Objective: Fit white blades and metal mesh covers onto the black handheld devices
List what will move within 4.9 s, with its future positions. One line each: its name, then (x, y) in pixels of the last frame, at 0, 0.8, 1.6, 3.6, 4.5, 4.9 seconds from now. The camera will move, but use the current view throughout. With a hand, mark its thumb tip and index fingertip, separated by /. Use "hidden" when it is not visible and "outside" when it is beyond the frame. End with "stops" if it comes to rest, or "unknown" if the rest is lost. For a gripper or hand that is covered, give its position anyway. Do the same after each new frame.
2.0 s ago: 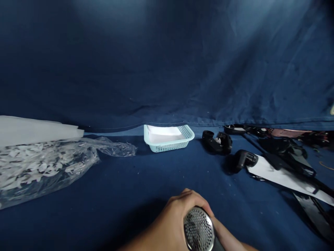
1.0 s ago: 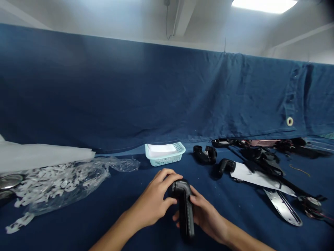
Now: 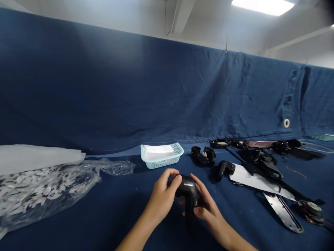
black handheld lint remover with metal mesh cover: (190, 199) (196, 185) (185, 176) (191, 193) (195, 192) (192, 197)
left hand: (178, 175)/(181, 175) (187, 188)/(181, 157) (176, 163)/(178, 163) unknown
right hand: (195, 207)/(192, 176) (200, 166)/(186, 161) (189, 193)/(187, 163) (198, 190)/(194, 181) (187, 166)/(176, 180) (184, 169)/(177, 188)

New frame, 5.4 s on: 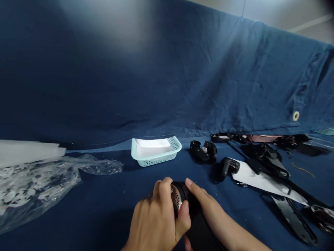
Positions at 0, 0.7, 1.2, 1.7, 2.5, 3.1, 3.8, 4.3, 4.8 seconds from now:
black handheld lint remover with metal mesh cover: (195, 218) (199, 210) (187, 201) (181, 201) (177, 242) (175, 246) (176, 243) (177, 250) outside
left hand: (180, 197)/(174, 181) (181, 192)/(171, 179) (174, 186)/(168, 166) (167, 185)/(166, 166) (170, 207)/(168, 186) (162, 212)/(163, 193) outside/(153, 226) outside/(152, 234) outside/(158, 240)
right hand: (186, 179)/(172, 199) (187, 174)/(180, 213) (184, 172)/(174, 185) (179, 192)/(171, 184) outside/(178, 211) (177, 250)/(174, 208) (179, 222)/(169, 203) (180, 235)/(169, 207) (181, 227)/outside

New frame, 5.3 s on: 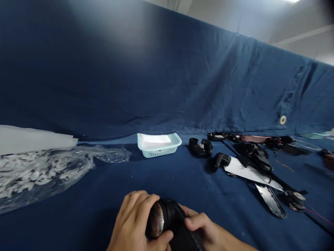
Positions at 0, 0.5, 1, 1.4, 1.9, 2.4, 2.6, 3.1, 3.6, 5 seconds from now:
black handheld lint remover with metal mesh cover: (176, 227) (175, 225) (181, 207) (177, 209) (179, 213) (182, 212) (182, 209) (178, 206) (178, 203) (181, 216)
left hand: (169, 228)/(158, 199) (167, 236)/(163, 201) (177, 207)/(168, 180) (169, 213)/(164, 184) (171, 217)/(165, 187) (178, 218)/(168, 187) (178, 214)/(168, 185) (167, 193)/(166, 176) (166, 192)/(167, 176) (180, 224)/(173, 199)
right hand: (187, 227)/(163, 213) outside/(170, 197) (187, 211)/(175, 178) (187, 221)/(172, 186) (186, 223)/(174, 184) (186, 195)/(176, 181) (186, 196)/(177, 179) (202, 167)/(202, 161) (196, 170)/(190, 176) (189, 208)/(176, 205)

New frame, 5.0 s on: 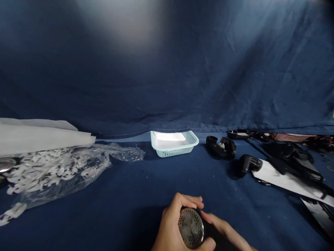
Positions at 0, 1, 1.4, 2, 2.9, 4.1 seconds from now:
black handheld lint remover with metal mesh cover: (206, 234) (219, 244) (211, 225) (212, 226) (203, 224) (200, 224)
left hand: (205, 241)/(195, 210) outside/(204, 219) (200, 211)/(193, 185) (195, 216)/(196, 194) (189, 224)/(189, 195) (189, 211)/(192, 193)
right hand: (217, 226)/(197, 217) (204, 212)/(191, 217) (207, 194)/(189, 206) (209, 201)/(192, 187) (211, 222)/(195, 195) (207, 205)/(192, 186)

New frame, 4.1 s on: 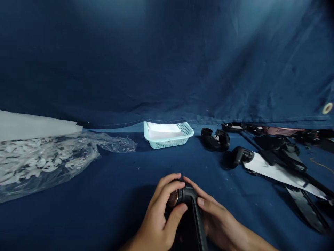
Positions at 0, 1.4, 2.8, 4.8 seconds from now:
black handheld lint remover with metal mesh cover: (190, 218) (197, 209) (118, 238) hidden
left hand: (179, 204)/(184, 187) (184, 210)/(178, 184) outside/(115, 211) unknown
right hand: (199, 199)/(184, 180) (204, 189)/(190, 176) outside/(135, 196) unknown

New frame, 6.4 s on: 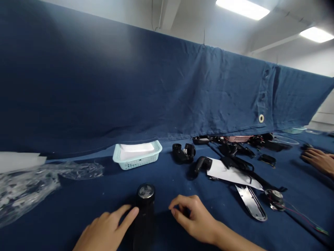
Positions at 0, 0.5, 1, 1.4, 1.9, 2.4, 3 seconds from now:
black handheld lint remover with metal mesh cover: (145, 216) (142, 205) (141, 204) (140, 205) (139, 204) (145, 218) (141, 213)
black handheld lint remover body: (201, 165) (201, 165) (201, 165) (201, 164) (197, 159) (190, 158) (190, 158)
left hand: (135, 207)/(134, 204) (143, 200)/(145, 182) (142, 197)/(145, 182) (140, 197)/(144, 183) (140, 198)/(143, 184) (147, 219)/(144, 193) (137, 222)/(134, 194)
right hand: (174, 212)/(169, 212) (182, 197)/(179, 199) unknown

